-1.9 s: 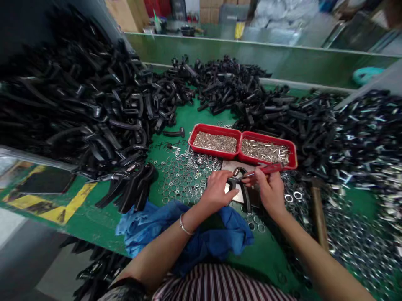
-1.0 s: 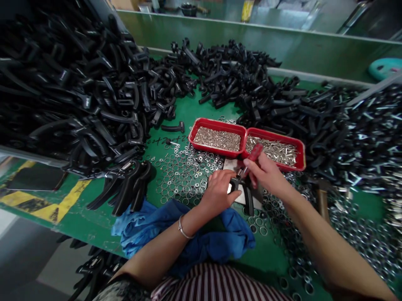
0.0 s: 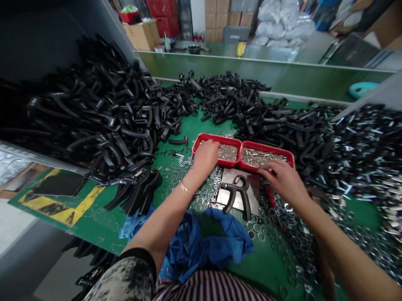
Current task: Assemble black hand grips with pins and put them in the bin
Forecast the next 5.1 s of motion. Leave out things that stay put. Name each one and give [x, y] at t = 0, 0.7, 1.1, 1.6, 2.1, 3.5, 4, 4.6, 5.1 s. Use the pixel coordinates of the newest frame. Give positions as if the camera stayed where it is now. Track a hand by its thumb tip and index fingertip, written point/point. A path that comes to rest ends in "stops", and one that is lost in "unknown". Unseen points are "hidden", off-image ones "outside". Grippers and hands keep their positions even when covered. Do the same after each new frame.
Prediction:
wooden-handled hammer: [320, 226] [320, 226] [320, 226] [320, 226] [320, 226] [320, 226] [305, 219] [287, 211] [274, 206]
left hand: [218, 151]/[219, 150] [212, 147]/[212, 147] [209, 148]/[214, 146] [211, 142]/[214, 142] [238, 188]/[237, 189] [226, 154]/[227, 154] [212, 147]/[212, 149] [212, 142]/[212, 142] [223, 174]/[224, 172]
right hand: [260, 171]/[259, 171] [230, 151]/[230, 151] [231, 149]/[230, 148] [232, 149]/[231, 147] [235, 149]/[234, 150] [252, 199]/[247, 190] unknown

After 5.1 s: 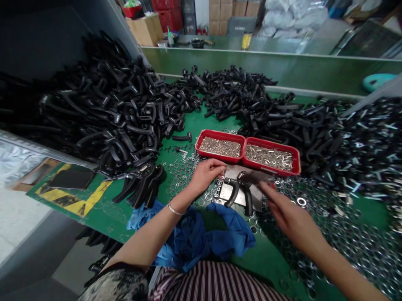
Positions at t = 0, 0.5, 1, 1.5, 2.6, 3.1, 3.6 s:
black hand grip: [241, 189] [241, 189] [241, 189] [245, 187] [243, 189] [201, 194] [130, 178]
wooden-handled hammer: [276, 201] [285, 203] [281, 201] [292, 186] [279, 195] hidden hidden
left hand: [226, 169]/[227, 167] [244, 170]/[245, 171] [244, 172]/[243, 172] [245, 185]/[243, 178] [236, 198]/[232, 196] [189, 204]/[185, 199] [126, 189]/[122, 191]
right hand: [271, 205]/[268, 182] [279, 201]/[282, 183] [276, 199]/[278, 183] [282, 194]/[282, 173] [274, 200]/[267, 181] unknown

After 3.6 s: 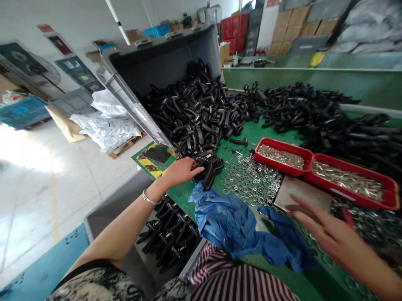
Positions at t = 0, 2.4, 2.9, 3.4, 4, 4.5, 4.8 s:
bunch of black hand grips: [210, 170] hidden [151, 217] [157, 219] [165, 222] [165, 222] hidden
black grip handle with adjuster head: hidden [191, 167] [191, 167] [191, 167] [188, 165] [225, 166] [228, 161]
right hand: [277, 206]/[267, 192] [147, 224]/[140, 220] [150, 223]/[147, 218] [187, 223]/[176, 211] [224, 234]/[215, 220] [231, 244]/[223, 228] [313, 266]/[298, 243]

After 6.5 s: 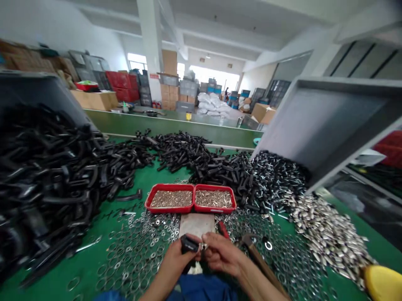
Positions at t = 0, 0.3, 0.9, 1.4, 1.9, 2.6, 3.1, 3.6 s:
black grip handle with adjuster head: [189, 245] [187, 241] [191, 240] [195, 239] [201, 280] [195, 235] [201, 243] [202, 253]
silver metal knob: hidden hidden [214, 232] [215, 234] [209, 264] [187, 221] [192, 229] [200, 240]
right hand: [205, 235]/[208, 242] [207, 239]/[206, 238] [211, 239]/[211, 229] [211, 235]/[212, 230] [217, 256]/[214, 255] [226, 226]/[227, 229] [207, 235]/[204, 235] [206, 242]/[205, 247]

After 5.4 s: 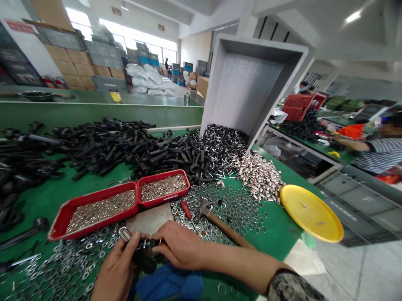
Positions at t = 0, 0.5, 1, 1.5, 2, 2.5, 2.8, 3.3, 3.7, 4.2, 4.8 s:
wooden-handled hammer: [226, 229] [226, 229] [226, 229] [226, 229] [226, 229] [226, 229] [217, 223] [216, 218] [206, 214] [201, 220] [190, 222]
black grip handle with adjuster head: [144, 255] [142, 248] [130, 258] [131, 260] [132, 263] [149, 249] [145, 240] [145, 240] [145, 240] [151, 239] [149, 240]
silver metal knob: [125, 234] [132, 234] [122, 244] [122, 246] [127, 248] [163, 223] [163, 225] [163, 225] [163, 225] [163, 225] hidden
left hand: [141, 235]/[145, 240] [136, 233]/[138, 237] [128, 244]/[134, 242] [128, 248]/[133, 248] [127, 245]/[133, 244] [160, 231]/[156, 230] [155, 194]/[157, 195] [150, 189]/[153, 191] [147, 202]/[149, 202] [153, 222]/[148, 227] [159, 250]/[150, 216]
right hand: [153, 253]/[152, 242] [145, 242]/[152, 243] [138, 249]/[144, 271] [138, 258]/[150, 263] [135, 255]/[144, 256] [165, 249]/[165, 243] [213, 227]/[210, 223] [212, 220]/[214, 217] [200, 221]/[201, 215] [190, 229]/[192, 230] [177, 230]/[183, 235]

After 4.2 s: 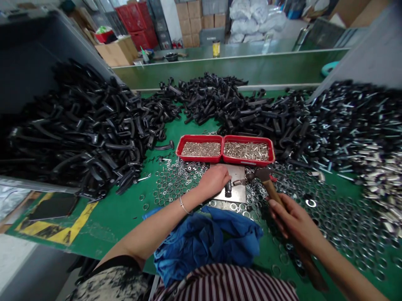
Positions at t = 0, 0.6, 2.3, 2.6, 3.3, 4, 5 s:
wooden-handled hammer: [276, 201] [260, 195] [261, 185] stops
black grip handle with adjuster head: [227, 188] [226, 188] hidden [220, 193] [240, 188] [247, 216] [235, 209]
silver metal knob: [237, 182] hidden hidden hidden [256, 182] [243, 196] hidden
curved black grip handle: hidden hidden [202, 118] [183, 132] [140, 178] [233, 223] [220, 214]
left hand: [232, 177]/[227, 178] [231, 199]/[231, 171] [200, 128]/[203, 114] [182, 136]/[186, 127] [120, 187]/[147, 172] [223, 247]/[239, 220] [229, 183]/[231, 204]
right hand: [269, 203]/[268, 205] [253, 195]/[256, 203] unknown

